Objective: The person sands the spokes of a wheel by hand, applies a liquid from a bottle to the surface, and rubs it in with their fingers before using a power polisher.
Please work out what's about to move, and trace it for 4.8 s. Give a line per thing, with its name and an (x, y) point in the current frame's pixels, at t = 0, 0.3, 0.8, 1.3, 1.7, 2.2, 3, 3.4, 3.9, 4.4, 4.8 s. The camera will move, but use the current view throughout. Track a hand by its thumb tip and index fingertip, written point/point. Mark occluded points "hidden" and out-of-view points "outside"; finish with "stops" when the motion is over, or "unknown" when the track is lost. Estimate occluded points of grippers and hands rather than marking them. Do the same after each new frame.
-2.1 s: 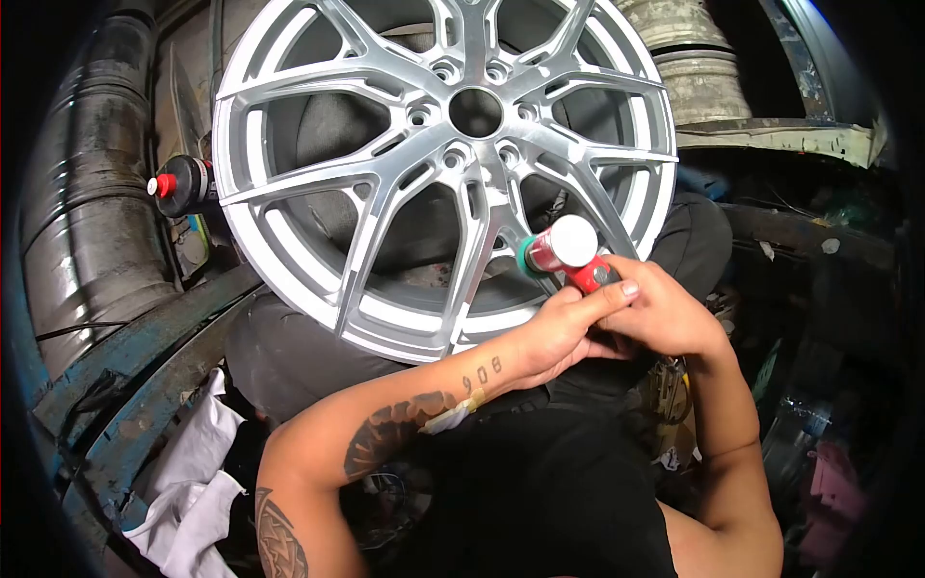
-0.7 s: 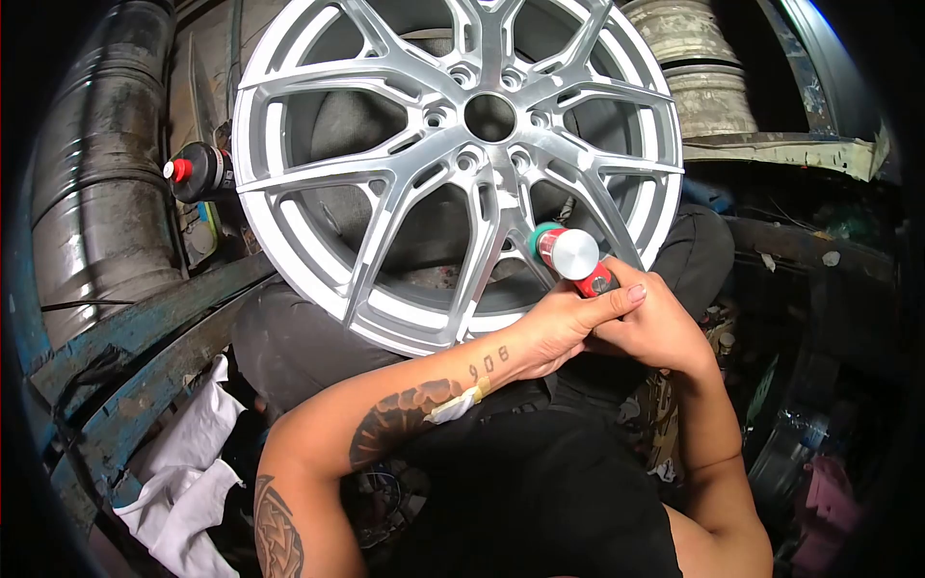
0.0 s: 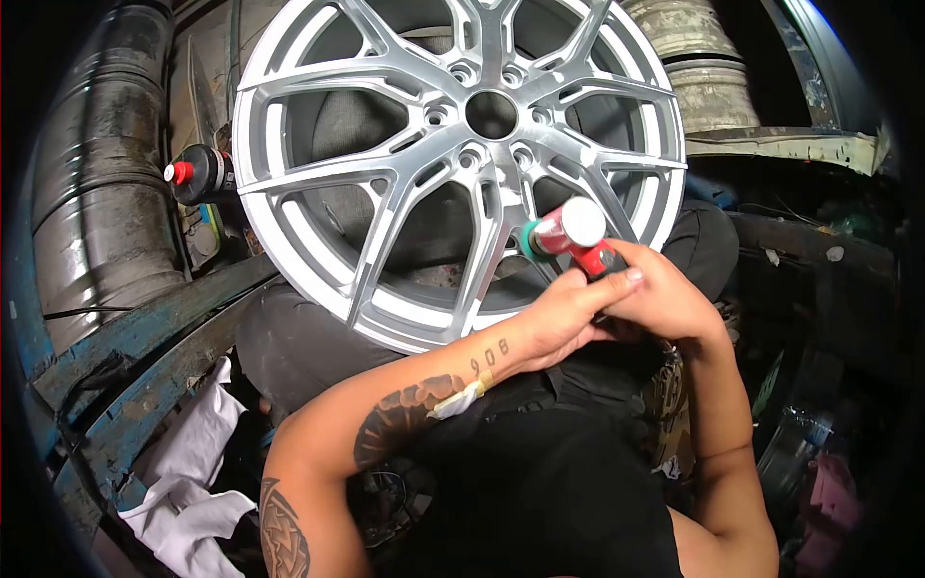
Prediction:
red power polisher with green pad: (574, 233) (577, 237) (584, 253) (563, 216) (555, 207) (582, 249) (560, 221) (563, 214) (590, 263) (588, 262) (565, 291)
left hand: (634, 268)/(643, 275) (633, 268)/(645, 287) (639, 283)/(649, 300) (623, 248)/(632, 266) (615, 243)/(630, 256) (635, 280)/(646, 290) (621, 254)/(632, 266) (619, 249)/(630, 265) (641, 303)/(643, 311) (641, 306)/(644, 314) (626, 322)/(625, 324)
right hand: (597, 297)/(590, 271) (601, 299)/(588, 278) (606, 316)/(589, 282) (590, 285)/(578, 262) (587, 278)/(577, 257) (604, 307)/(594, 279) (593, 283)/(589, 261) (593, 281)/(579, 259) (611, 328)/(599, 292) (609, 326)/(599, 287) (596, 356)/(572, 312)

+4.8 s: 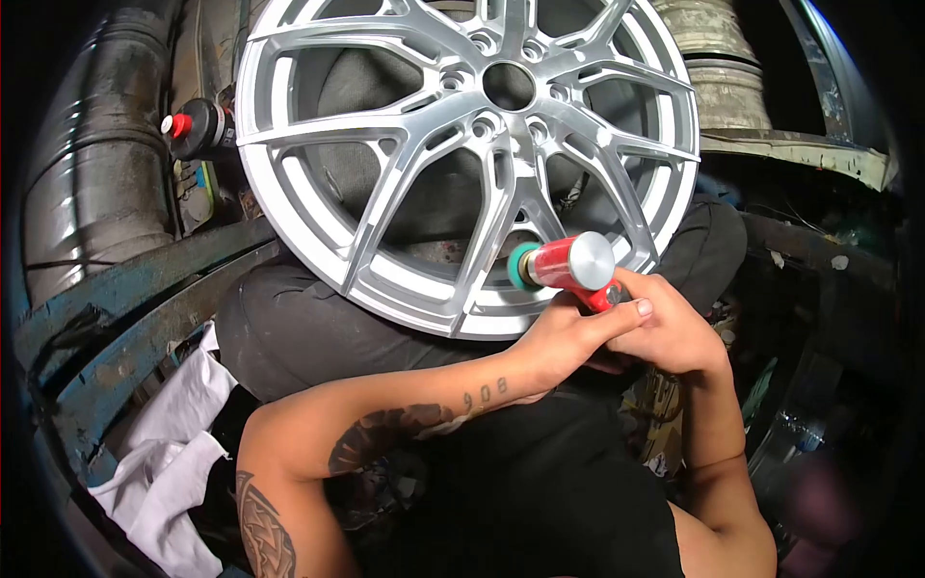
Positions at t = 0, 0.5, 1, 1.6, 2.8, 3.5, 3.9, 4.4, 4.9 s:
red power polisher with green pad: (578, 267) (530, 287) (526, 295) (518, 312) (520, 319) (506, 334) (528, 298) (541, 277) (529, 306)
left hand: (642, 302)/(637, 308) (596, 302)/(607, 319) (589, 317)/(601, 328) (579, 328)/(589, 331) (583, 327)/(586, 330) (573, 334)/(581, 334) (588, 312)/(591, 314) (598, 302)/(599, 310) (591, 322)/(591, 318)
right hand: (608, 338)/(584, 290) (566, 348)/(562, 317) (560, 359)/(552, 324) (552, 373)/(557, 341) (546, 374)/(566, 345) (548, 380)/(560, 345) (550, 359)/(562, 327) (552, 342)/(572, 319) (555, 369)/(568, 334)

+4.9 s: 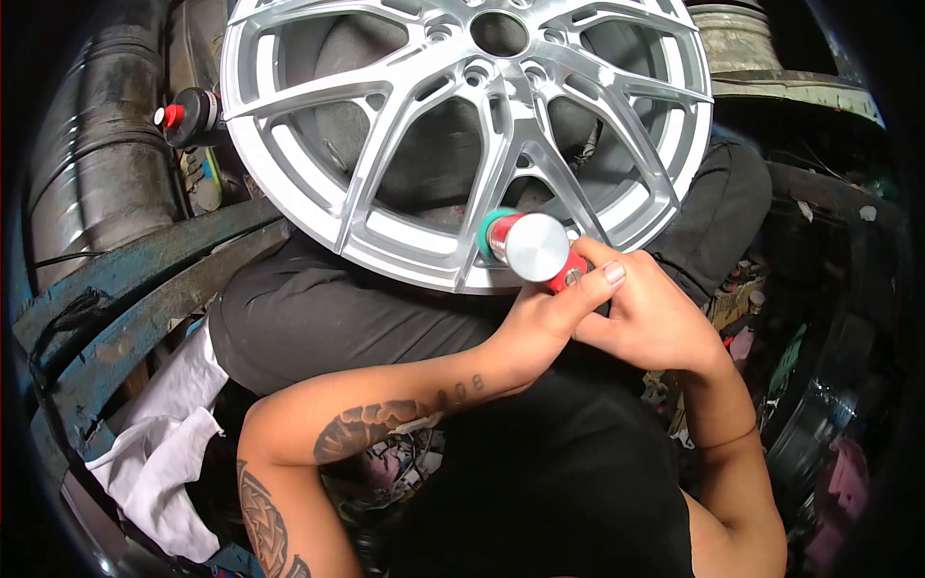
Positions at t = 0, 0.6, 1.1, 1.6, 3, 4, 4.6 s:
red power polisher with green pad: (535, 250) (521, 269) (540, 228) (518, 262) (547, 221) (528, 232) (508, 284)
left hand: (605, 263)/(607, 265) (591, 267)/(596, 263) (605, 242)/(608, 242) (584, 265)/(604, 262) (610, 245)/(616, 246) (594, 249)/(600, 256) (576, 273)/(585, 271)
right hand: (567, 320)/(581, 280) (553, 325)/(547, 277) (560, 297)/(558, 260) (559, 328)/(554, 285) (566, 301)/(569, 263) (565, 302)/(575, 266) (565, 328)/(572, 294)

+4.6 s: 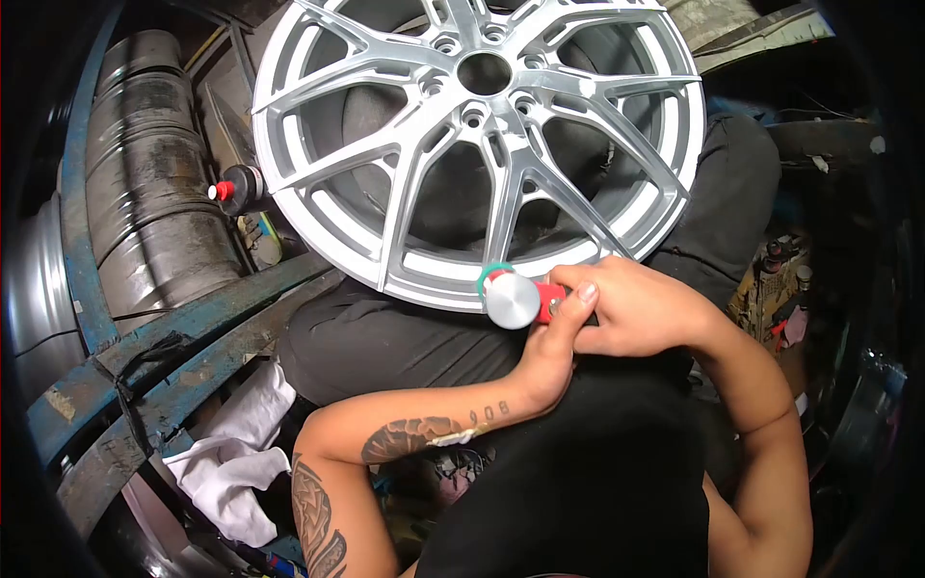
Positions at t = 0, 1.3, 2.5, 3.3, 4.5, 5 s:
red power polisher with green pad: (520, 299) (544, 276) (526, 285) (529, 301) (528, 215) (432, 141)
left hand: (578, 280)/(598, 277) (604, 281)/(622, 282) (580, 274)/(605, 265) (587, 295)/(610, 300) (578, 222)/(601, 212) (454, 130)/(509, 136)
right hand: (572, 332)/(578, 300) (578, 339)/(568, 292) (560, 330)/(550, 287) (581, 343)/(572, 308) (565, 277)/(563, 246) (477, 192)/(476, 178)

